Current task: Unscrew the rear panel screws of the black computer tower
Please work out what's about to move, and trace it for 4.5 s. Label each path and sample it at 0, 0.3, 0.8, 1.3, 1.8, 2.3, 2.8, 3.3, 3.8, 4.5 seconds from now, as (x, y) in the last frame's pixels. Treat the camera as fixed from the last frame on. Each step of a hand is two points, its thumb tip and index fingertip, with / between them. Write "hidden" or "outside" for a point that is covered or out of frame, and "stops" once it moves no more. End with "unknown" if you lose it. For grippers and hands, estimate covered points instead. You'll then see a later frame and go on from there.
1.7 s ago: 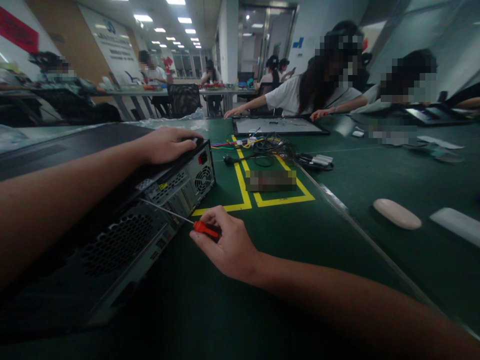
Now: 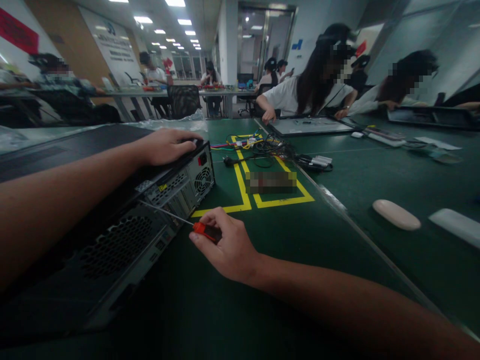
right hand: (187, 237)/(196, 227) (187, 236)/(196, 227) (188, 235)/(192, 227) (189, 237)/(197, 229) (189, 230)/(193, 225) (190, 233)/(199, 226) (192, 239)/(198, 239) (188, 249)/(200, 241) (192, 250)/(200, 243) (187, 255)/(201, 245)

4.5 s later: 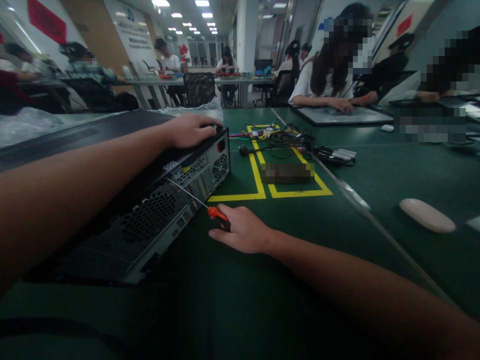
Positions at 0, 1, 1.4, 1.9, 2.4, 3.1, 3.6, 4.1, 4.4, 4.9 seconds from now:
right hand: (205, 235)/(218, 227) (210, 211)/(216, 208) (208, 218)/(215, 206) (211, 212)/(216, 207) (210, 211)/(213, 208) (210, 215)/(217, 208) (208, 216)/(216, 209) (209, 214)/(215, 210) (208, 215)/(215, 206) (210, 215)/(219, 209)

